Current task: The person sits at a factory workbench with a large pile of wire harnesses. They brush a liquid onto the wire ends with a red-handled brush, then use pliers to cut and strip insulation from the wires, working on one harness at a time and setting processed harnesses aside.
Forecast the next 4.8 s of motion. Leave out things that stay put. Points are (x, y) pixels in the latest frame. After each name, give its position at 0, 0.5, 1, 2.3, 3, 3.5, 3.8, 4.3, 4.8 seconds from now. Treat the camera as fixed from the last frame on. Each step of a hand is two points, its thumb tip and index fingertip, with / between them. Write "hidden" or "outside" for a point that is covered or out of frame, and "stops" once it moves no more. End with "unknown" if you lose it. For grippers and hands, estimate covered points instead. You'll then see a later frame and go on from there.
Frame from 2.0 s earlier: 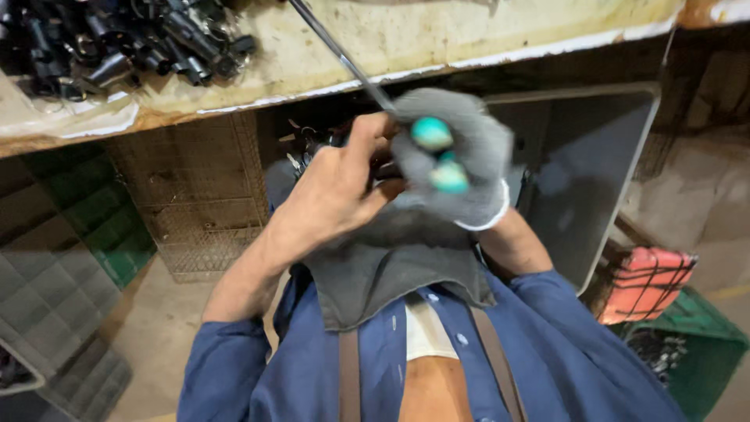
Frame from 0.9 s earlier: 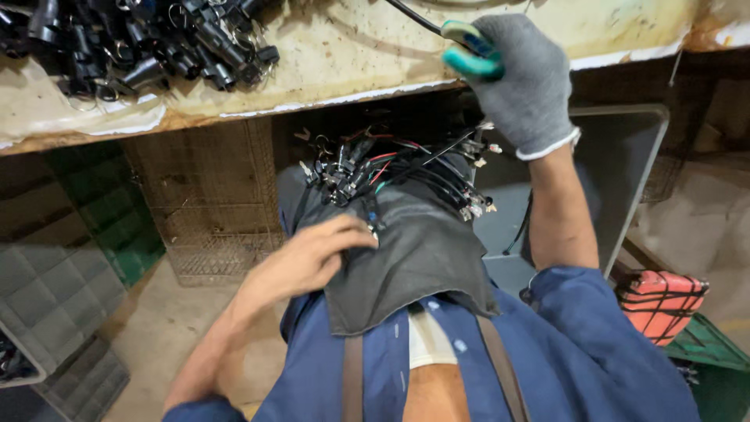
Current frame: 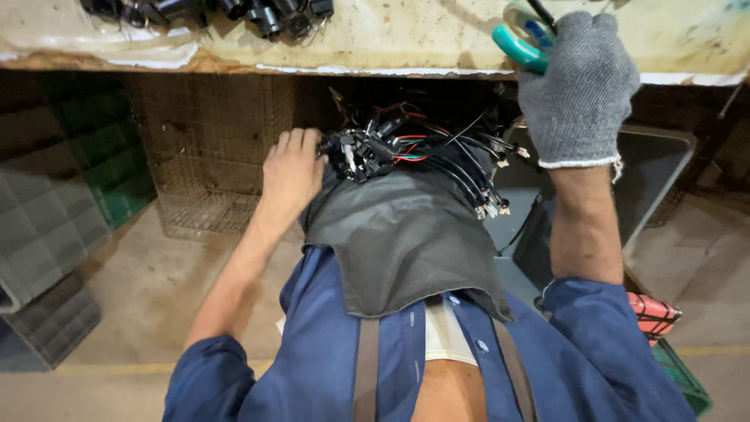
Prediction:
teal-handled pliers: (527, 42) (610, 48) (486, 140) hidden (650, 89) (604, 36) (618, 64) (589, 61) (630, 20)
black wire harness: (539, 12) (567, 15) (422, 61) hidden hidden hidden hidden hidden hidden
black ignition switch: (327, 149) (371, 169) (413, 160) hidden hidden hidden hidden hidden hidden
black wire harness: hidden hidden hidden hidden (526, 30) (506, 15) (501, 23) (499, 4) outside
black ignition switch: hidden hidden hidden hidden hidden hidden (397, 50) (437, 129) (439, 141)
left hand: (326, 163)/(319, 136) (392, 176)/(373, 144) (425, 175)/(429, 139) (389, 186)/(418, 160) (425, 198)/(436, 187) unknown
right hand: (534, 66)/(561, 43) (531, 59)/(533, 61) (441, 155)/(448, 140) unknown

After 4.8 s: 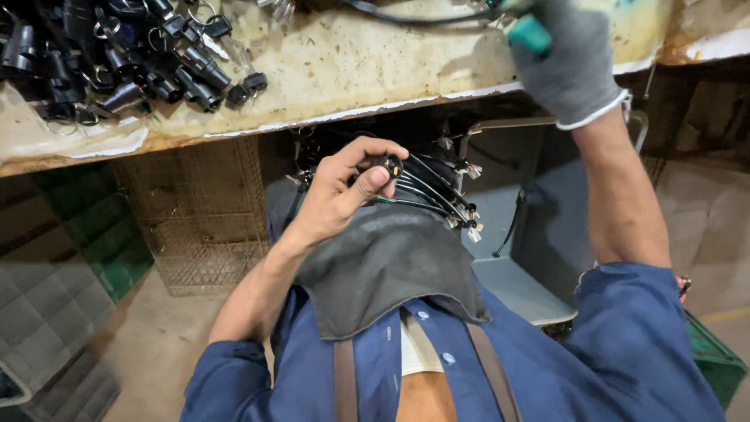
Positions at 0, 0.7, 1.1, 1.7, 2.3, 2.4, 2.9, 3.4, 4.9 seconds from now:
teal-handled pliers: (527, 30) (526, 186) (493, 154) (444, 105) (506, 132) (493, 223) (540, 199) hidden (560, 175)
black wire harness: (422, 21) (384, 86) (466, 207) hidden hidden hidden hidden hidden hidden
black ignition switch: (384, 168) (373, 189) hidden hidden hidden hidden hidden hidden hidden
black wire harness: hidden hidden hidden (414, 20) (384, 59) (374, 76) (335, 99) hidden hidden
black ignition switch: hidden hidden hidden hidden (380, 181) (377, 185) (370, 196) hidden hidden
left hand: (384, 170)/(398, 153) (388, 194)/(389, 170) (407, 235)/(415, 185) (246, 69)/(205, 30) (382, 184)/(404, 159) (383, 185)/(401, 165) (379, 201)/(382, 177) (385, 223)/(403, 176) (390, 191)/(392, 161)
right hand: (500, 43)/(503, 23) (408, 165)/(411, 156) (413, 25)/(416, 3) (444, 90)/(461, 79) (443, 132)/(450, 143) (427, 175)/(435, 186) (405, 182)/(413, 174) unknown

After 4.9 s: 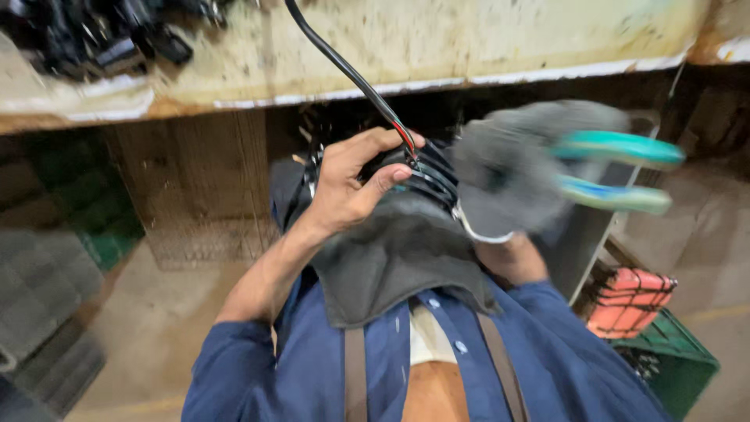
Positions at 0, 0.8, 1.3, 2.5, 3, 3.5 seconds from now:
teal-handled pliers: (586, 170) (450, 77) (454, 50) (535, 69) (445, 57) (452, 49)
black wire harness: hidden outside outside (374, 60) hidden hidden
left hand: (407, 176)/(410, 145) outside outside (405, 186)/(416, 141) outside unknown
right hand: (441, 151)/(459, 135) (481, 58)/(472, 36) (466, 54)/(479, 32) (445, 96)/(459, 80) (453, 58)/(470, 43) (462, 66)/(486, 48)

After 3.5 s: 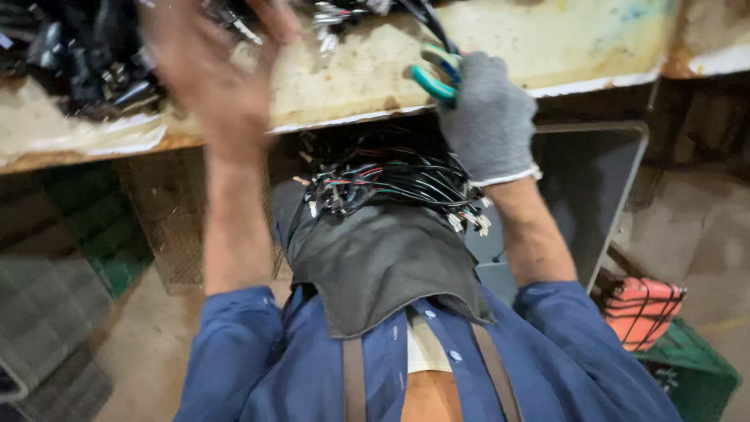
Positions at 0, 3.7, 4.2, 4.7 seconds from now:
teal-handled pliers: (439, 75) (504, 77) (448, 108) (525, 50)
black wire harness: hidden hidden (414, 29) (472, 37)
black ignition switch: hidden (224, 23) (361, 159) (381, 166)
right hand: (450, 90)/(471, 74) (491, 80)/(504, 69) (459, 98)/(466, 80) (449, 86)/(449, 68)

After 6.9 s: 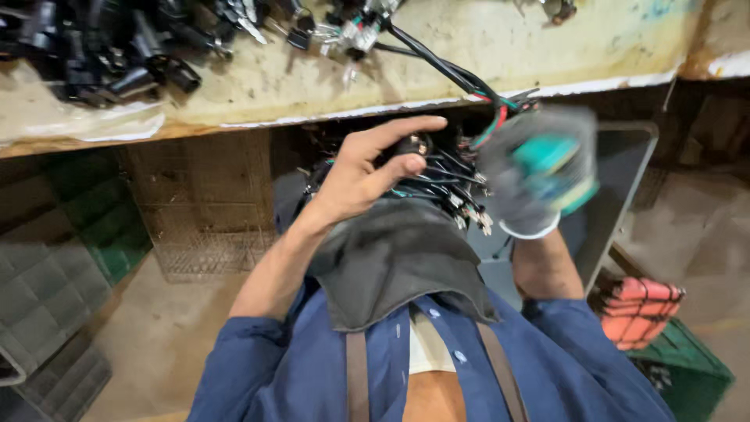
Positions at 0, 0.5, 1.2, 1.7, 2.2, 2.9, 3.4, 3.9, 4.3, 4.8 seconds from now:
teal-handled pliers: (551, 171) (548, 182) (525, 122) (492, 110) (496, 129) (510, 149) (425, 215) (564, 182) (491, 76) (533, 62)
black wire harness: (436, 63) (432, 76) (464, 190) (425, 184) hidden hidden hidden hidden hidden hidden
black ignition switch: (407, 149) (423, 160) hidden hidden hidden hidden hidden hidden hidden hidden
black wire harness: (410, 53) (414, 62) (413, 61) (419, 65) (441, 46) (422, 55) (402, 78) (405, 79) (392, 77) (418, 213)
black ignition switch: hidden hidden hidden hidden hidden (402, 162) (388, 179) (391, 182) (379, 187) (348, 177)
left hand: (423, 157)/(435, 123) (440, 177)/(443, 144) (458, 227)/(483, 184) (375, 219)/(379, 196) (306, 8)/(283, 0) (413, 177)/(423, 150) (413, 182)/(418, 163) (396, 195)/(400, 170) (390, 199)/(392, 170) (368, 207)/(373, 163)
right hand: (479, 137)/(499, 121) (480, 167)/(487, 161) (497, 113)/(497, 110) (487, 113)/(504, 86) (474, 111)/(490, 100) (467, 135)/(474, 124) (411, 190)/(420, 183) (447, 168)/(445, 167) (432, 124)/(432, 128) unknown

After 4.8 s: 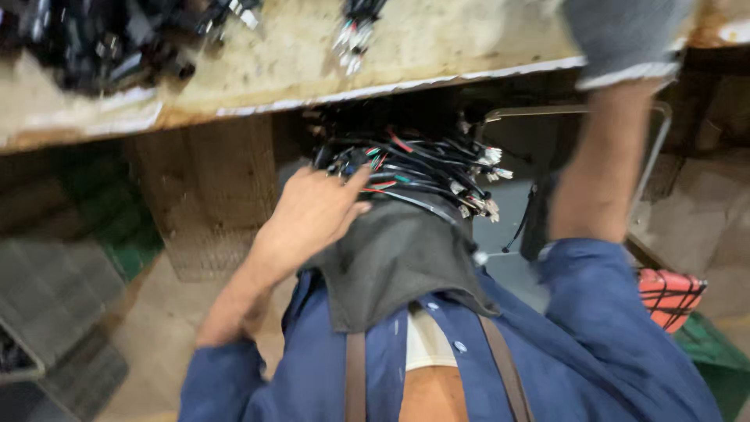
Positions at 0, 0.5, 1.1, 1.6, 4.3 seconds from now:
teal-handled pliers: (537, 37) (588, 17) (481, 60) (472, 134) (570, 17)
black wire harness: hidden outside (450, 4) (338, 97) hidden

